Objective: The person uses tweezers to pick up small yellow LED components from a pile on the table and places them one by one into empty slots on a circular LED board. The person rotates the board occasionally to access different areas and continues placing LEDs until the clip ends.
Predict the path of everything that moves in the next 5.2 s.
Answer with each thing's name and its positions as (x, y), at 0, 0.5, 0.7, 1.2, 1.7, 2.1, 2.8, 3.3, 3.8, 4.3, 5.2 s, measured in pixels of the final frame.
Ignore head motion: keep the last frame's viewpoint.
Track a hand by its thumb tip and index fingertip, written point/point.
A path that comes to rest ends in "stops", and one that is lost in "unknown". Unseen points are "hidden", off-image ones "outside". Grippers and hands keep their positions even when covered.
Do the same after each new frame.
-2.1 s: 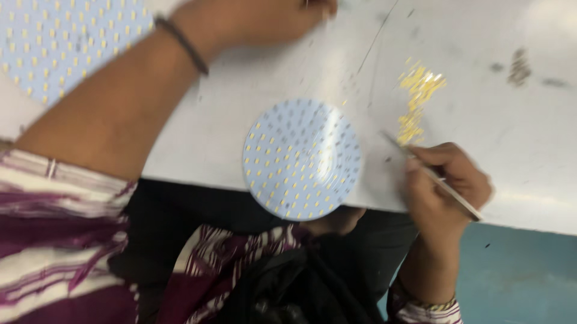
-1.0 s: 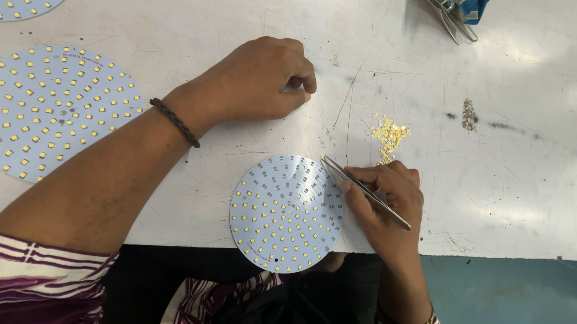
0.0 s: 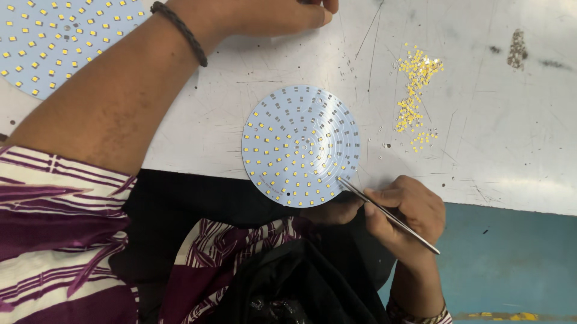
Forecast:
metal tweezers: (389, 215) (389, 216) (407, 202) (406, 188) (426, 169) (416, 174) (412, 186) (414, 221) (435, 202) (431, 198) (434, 194)
partly filled round LED board: (300, 147) (300, 147) (300, 147) (300, 147) (300, 144) (309, 93) (313, 104) (307, 125) (305, 115) (309, 118) (311, 119)
right hand: (363, 201)/(375, 195) (364, 203)/(376, 194) (382, 190)/(387, 183) (385, 179)/(388, 174) (412, 154)/(410, 157) (399, 159)/(400, 158) (396, 172)/(397, 169) (393, 198)/(400, 194) (420, 183)/(425, 182) (413, 181)/(424, 174) (418, 177)/(425, 171)

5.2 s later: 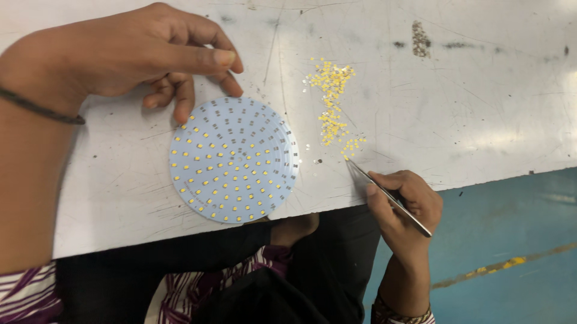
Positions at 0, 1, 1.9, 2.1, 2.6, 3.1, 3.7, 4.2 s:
metal tweezers: (389, 198) (355, 228) (395, 201) (400, 204) (394, 205) (395, 210) (314, 249) (351, 235)
tiny yellow LED chip: hidden hidden (352, 161) (352, 161) (352, 163) (355, 163) (275, 202) hidden
left hand: (228, 61)/(230, 75) (227, 66)/(232, 73) (236, 72)/(236, 70) (234, 79)/(233, 69) (231, 75)/(233, 63) (234, 72)/(238, 59) (233, 66)/(231, 70) (225, 65)/(229, 65)
right hand: (370, 184)/(376, 176) (333, 205)/(342, 202) (378, 185)/(384, 179) (381, 186)/(387, 180) (377, 188)/(383, 184) (379, 190)/(386, 188) (293, 228)/(304, 225) (330, 211)/(339, 208)

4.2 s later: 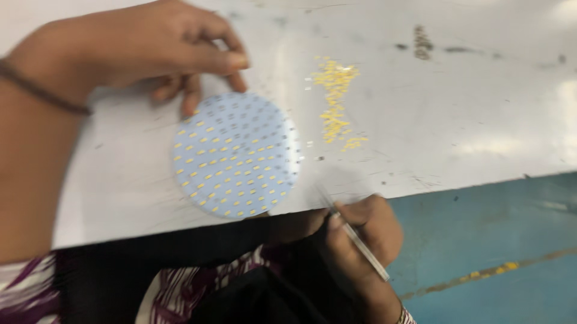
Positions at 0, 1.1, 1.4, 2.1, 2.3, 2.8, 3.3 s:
metal tweezers: (354, 236) (402, 198) (400, 195) (349, 216) (386, 209) (395, 194) (380, 198)
tiny yellow LED chip: hidden (365, 154) (362, 152) (295, 187) hidden hidden hidden
tiny yellow LED chip: hidden hidden hidden hidden hidden (350, 157) (326, 167)
left hand: (240, 63)/(242, 64) (237, 69)/(230, 74) (245, 71)/(245, 71) stops
right hand: (335, 211)/(344, 209) (385, 181)/(391, 176) (385, 180)/(389, 175) (321, 209)/(331, 201) (356, 191)/(360, 185) (373, 181)/(380, 174) (356, 188)/(361, 181)

